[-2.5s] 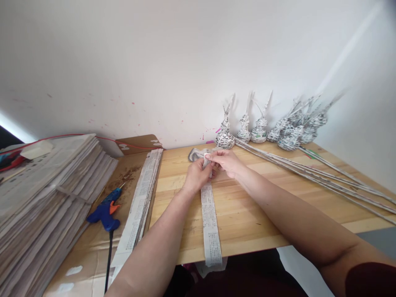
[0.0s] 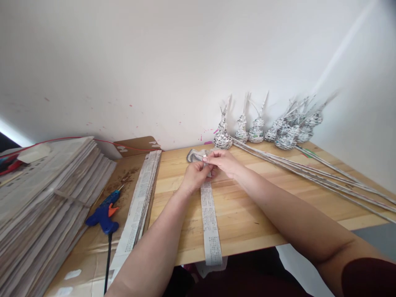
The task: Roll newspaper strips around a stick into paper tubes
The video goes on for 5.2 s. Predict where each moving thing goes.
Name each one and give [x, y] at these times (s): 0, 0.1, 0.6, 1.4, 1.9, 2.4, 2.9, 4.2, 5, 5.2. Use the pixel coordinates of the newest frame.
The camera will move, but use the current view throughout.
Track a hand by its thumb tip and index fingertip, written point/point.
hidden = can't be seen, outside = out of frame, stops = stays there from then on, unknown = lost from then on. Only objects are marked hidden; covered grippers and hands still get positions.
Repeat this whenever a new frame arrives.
right hand: [201, 158]/[208, 161] [201, 159]/[207, 161] [202, 160]/[208, 162] [202, 158]/[208, 161] [211, 160]/[210, 152] [211, 154]/[216, 159] [204, 159]/[201, 162] [202, 156]/[206, 159] [203, 157]/[210, 159] [203, 157]/[212, 159]

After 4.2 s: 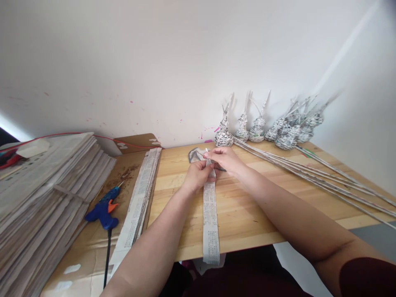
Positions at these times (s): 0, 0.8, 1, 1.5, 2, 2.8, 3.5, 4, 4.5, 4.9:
newspaper strip: [210, 210] [209, 210] [208, 210] [207, 209] [206, 209] [201, 209] [199, 209] [197, 209] [202, 209] [203, 209]
left hand: [217, 163]/[218, 166] [220, 168]/[221, 168] [221, 168]/[221, 169] [220, 169]/[220, 170] [220, 169]/[220, 169] [220, 171]/[220, 169] [221, 172]/[220, 171] stops

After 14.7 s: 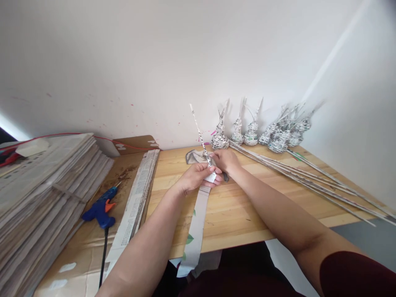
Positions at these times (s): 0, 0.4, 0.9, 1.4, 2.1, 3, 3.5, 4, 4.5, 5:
newspaper strip: [200, 206] [201, 205] [200, 206] [200, 202] [202, 201] [201, 201] [198, 202] [198, 202] [195, 203] [193, 203]
left hand: [218, 167]/[221, 172] [217, 167]/[220, 172] [217, 166]/[218, 170] [204, 156]/[203, 158] [200, 155]/[200, 157] [195, 154]/[195, 156] [196, 153]/[195, 157] [195, 150]/[194, 156] [192, 150]/[192, 156] [196, 153]/[195, 157]
right hand: [211, 154]/[214, 160] [212, 150]/[212, 150] [205, 158]/[201, 162] [201, 157]/[199, 154] [202, 157]/[200, 156] [201, 160]/[193, 155] [201, 163]/[193, 157] [200, 160]/[193, 156] [197, 161]/[196, 159] [194, 162]/[199, 165]

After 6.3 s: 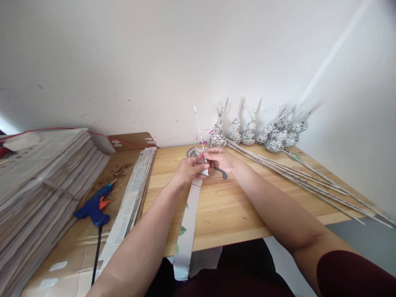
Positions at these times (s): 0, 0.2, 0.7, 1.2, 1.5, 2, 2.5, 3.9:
left hand: [212, 165]/[208, 166] [212, 167]/[207, 165] [214, 170]/[209, 167] [217, 170]/[214, 171] [214, 168]/[214, 170] [216, 170]/[215, 173] stops
right hand: [203, 155]/[199, 158] [203, 154]/[201, 157] [202, 155]/[209, 158] [202, 154]/[209, 156] [207, 156]/[202, 160] [205, 157]/[207, 159] [204, 160]/[208, 161] [204, 159]/[204, 161]

